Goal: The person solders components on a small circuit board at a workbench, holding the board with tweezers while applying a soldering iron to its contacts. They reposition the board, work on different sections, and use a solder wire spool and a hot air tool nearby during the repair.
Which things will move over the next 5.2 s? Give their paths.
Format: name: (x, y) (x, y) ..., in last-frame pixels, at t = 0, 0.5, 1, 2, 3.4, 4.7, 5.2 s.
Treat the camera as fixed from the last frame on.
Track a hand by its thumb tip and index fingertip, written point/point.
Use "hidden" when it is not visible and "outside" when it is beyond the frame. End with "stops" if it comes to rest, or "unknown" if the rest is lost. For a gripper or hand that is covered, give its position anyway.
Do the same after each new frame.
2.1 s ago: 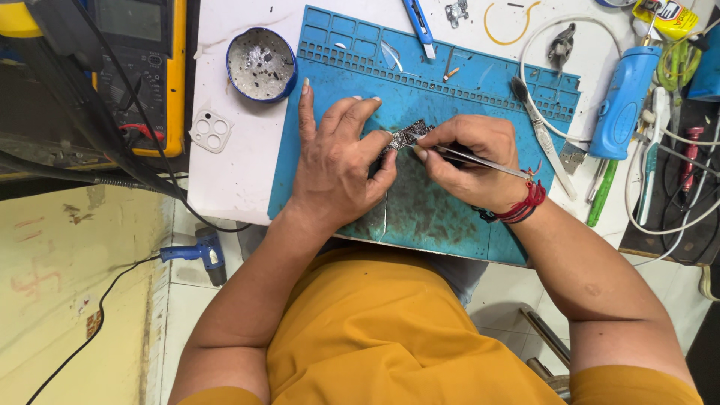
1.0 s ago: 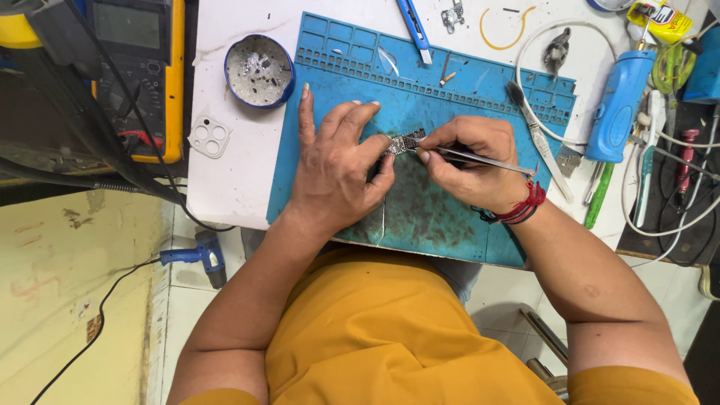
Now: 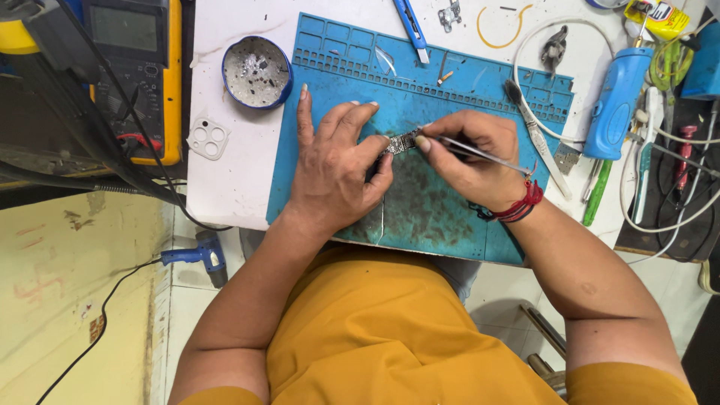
metal tweezers: (470, 150) (475, 135) (476, 163) (463, 171) (462, 171) (461, 171) (435, 201)
left hand: (388, 159)/(380, 149) (387, 175)/(382, 144) (400, 185)/(396, 113) (400, 182)/(401, 114) (400, 184)/(403, 114) (397, 183)/(404, 114) (384, 182)/(403, 156)
right hand: (426, 142)/(430, 132) (437, 125)/(442, 111) (435, 152)/(440, 142) (420, 157)/(427, 150) (419, 159)/(426, 151) (420, 156)/(426, 148) (396, 187)/(406, 170)

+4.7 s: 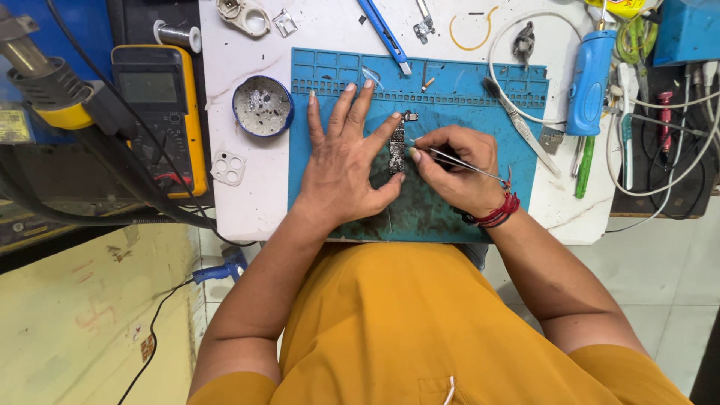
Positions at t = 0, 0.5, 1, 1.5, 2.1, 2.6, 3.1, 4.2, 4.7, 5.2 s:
small circuit board: (396, 145) (395, 149) (395, 149) (395, 149) (380, 143) (392, 137) (395, 140) stops
metal tweezers: (457, 161) (435, 193) (284, 272) (198, 336) (270, 161) (315, 132) (333, 142) (343, 145) stops
soldering iron: hidden hidden hidden (330, 53) (409, 113) (466, 107) (452, 165) (463, 174) stops
left hand: (400, 180)/(397, 117) (388, 181)/(401, 156) (322, 240)/(305, 239) (249, 307)/(218, 302) (309, 154)/(300, 141) (359, 135)/(354, 126) (368, 139)/(362, 137) (374, 144)/(368, 143) stops
right hand: (417, 153)/(422, 144) (399, 184)/(405, 168) unknown

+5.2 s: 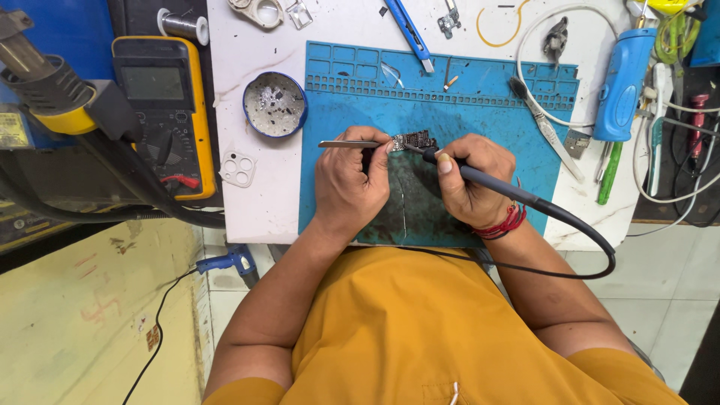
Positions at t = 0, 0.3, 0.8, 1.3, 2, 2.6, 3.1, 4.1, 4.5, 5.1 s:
small circuit board: (412, 141) (412, 141) (412, 140) (403, 144) (402, 147) (402, 147) (401, 146) (396, 139) (400, 141) (403, 143)
metal tweezers: (357, 144) (356, 143) (356, 144) (357, 143) (358, 144) (359, 144) (358, 143) (350, 130) (353, 121) (355, 102)
soldering iron: (480, 178) (480, 178) (483, 178) (438, 169) (482, 191) (477, 192) (477, 190) (464, 180) (471, 178) (473, 176)
left hand: (389, 143)/(381, 142) (390, 144)/(382, 143) (388, 145)/(382, 144) (389, 142)/(383, 139) (391, 144)/(385, 141) (392, 143)/(386, 140) (391, 143)/(385, 140) (383, 132)/(377, 128) (385, 127)/(379, 122) (389, 123)/(382, 118)
right hand: (443, 153)/(449, 159) (442, 153)/(448, 159) (445, 152)/(450, 156) (416, 163)/(422, 141) (436, 162)/(443, 164) (431, 166)/(436, 164) (431, 164)/(435, 163) (419, 154)/(423, 152) (423, 153)/(427, 151) (429, 152)/(432, 152)

